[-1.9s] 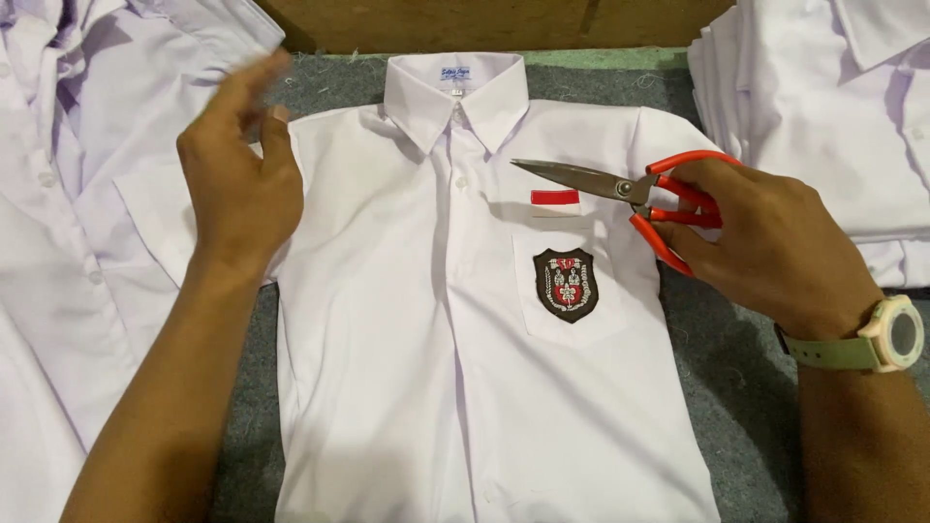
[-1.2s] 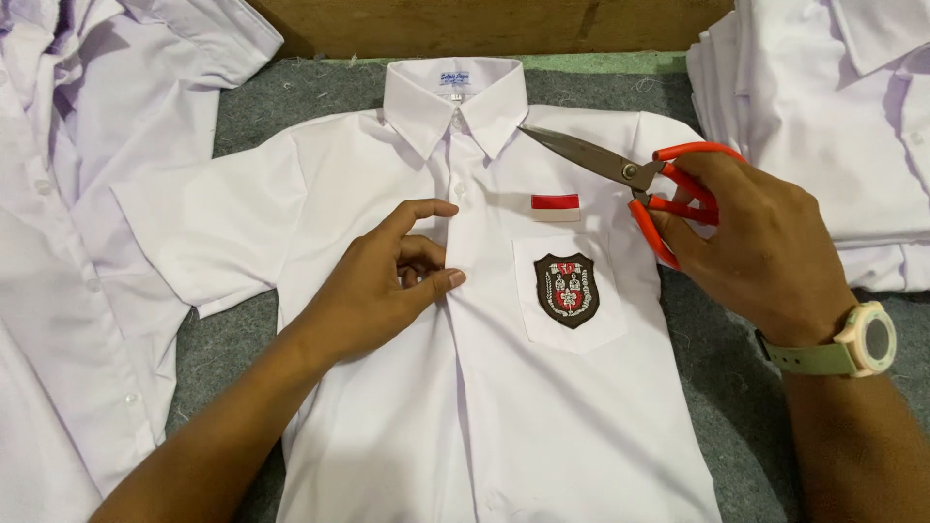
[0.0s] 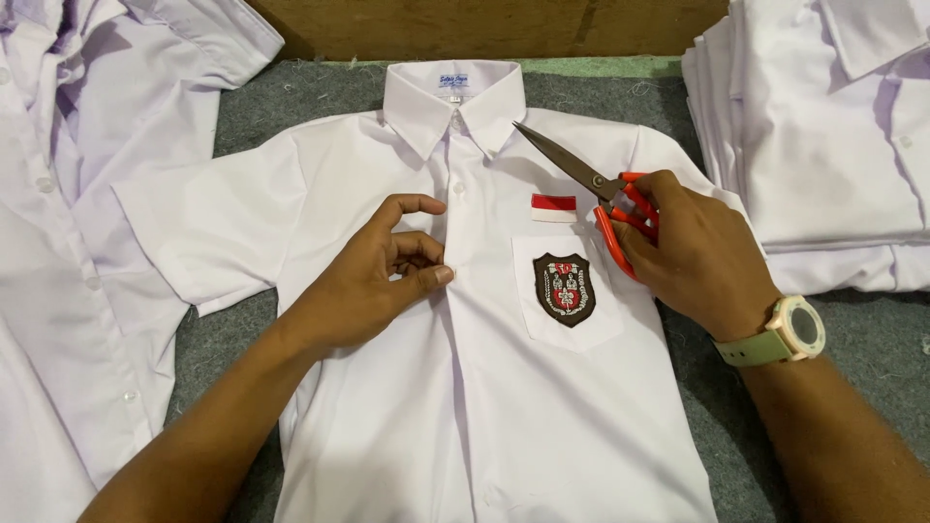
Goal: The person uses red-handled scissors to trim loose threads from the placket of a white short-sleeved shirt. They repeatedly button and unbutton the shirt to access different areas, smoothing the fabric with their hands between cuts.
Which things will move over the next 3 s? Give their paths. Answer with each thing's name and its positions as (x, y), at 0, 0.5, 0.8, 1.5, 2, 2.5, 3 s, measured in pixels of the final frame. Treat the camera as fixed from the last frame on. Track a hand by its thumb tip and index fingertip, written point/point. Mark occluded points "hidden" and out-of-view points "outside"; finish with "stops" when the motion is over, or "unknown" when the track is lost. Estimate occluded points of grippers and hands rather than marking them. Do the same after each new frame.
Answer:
red-handled scissors: (610, 189) (608, 192) (623, 171) (668, 123) (643, 86) (647, 118) (647, 118)
left hand: (448, 273)/(445, 217) (449, 265)/(443, 217) (467, 284)/(478, 277) (454, 274)/(462, 241) (464, 157)/(431, 133) (462, 162)/(444, 145) (484, 201)/(445, 169)
right hand: (621, 224)/(637, 186) (612, 224)/(642, 198) (628, 208)/(654, 190) (676, 176)/(696, 130) (642, 123)/(669, 103) (591, 154)/(601, 145) (472, 133)/(474, 91)

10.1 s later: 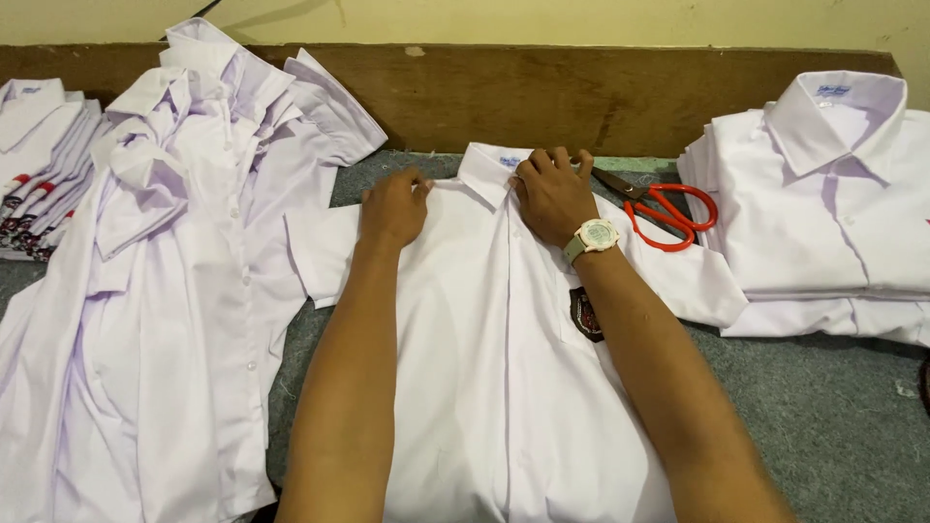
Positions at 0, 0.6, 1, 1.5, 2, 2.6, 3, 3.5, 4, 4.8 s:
white short-sleeved shirt with flag and crest patches: (511, 337) (513, 331) (519, 332) (518, 333) (528, 328) (528, 322) stops
left hand: (429, 181)/(424, 192) (395, 178)/(387, 168) (509, 250)/(514, 237) (517, 282)/(520, 282) (524, 304)/(521, 283) (521, 291)/(519, 285) (528, 284)/(526, 281) (527, 282)/(530, 279) (524, 277)/(528, 282) (518, 270)/(523, 275)
right hand: (515, 179)/(523, 178) (521, 173)/(526, 160) (519, 248)/(531, 252) (535, 250)/(531, 249) (536, 291)/(545, 301) (534, 285)/(546, 305) (537, 282)/(544, 304) (535, 274)/(544, 291) (535, 284)/(537, 295) (534, 286)/(539, 299)

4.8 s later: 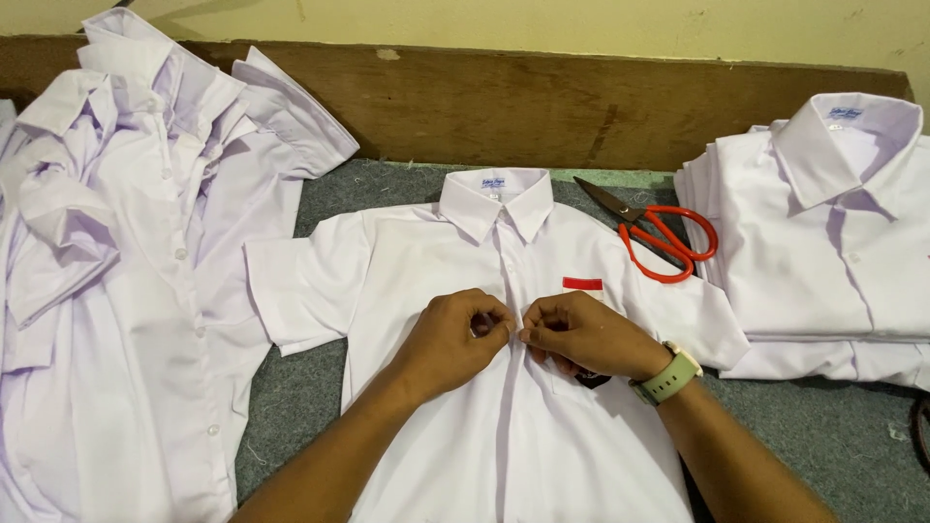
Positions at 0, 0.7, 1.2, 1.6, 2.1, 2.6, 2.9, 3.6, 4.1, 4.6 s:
left hand: (505, 327)/(511, 330) (505, 341)/(511, 337) (508, 335)/(517, 330) (508, 340)/(515, 328) (504, 340)/(511, 333) (515, 333)/(514, 332) (506, 327)/(506, 332) (510, 332)/(506, 318) (501, 331)/(495, 298) (504, 328)/(489, 297)
right hand: (522, 338)/(527, 351) (525, 339)/(533, 351) (523, 327)/(534, 344) (525, 330)/(526, 347) (526, 330)/(525, 342) (515, 336)/(521, 334) stops

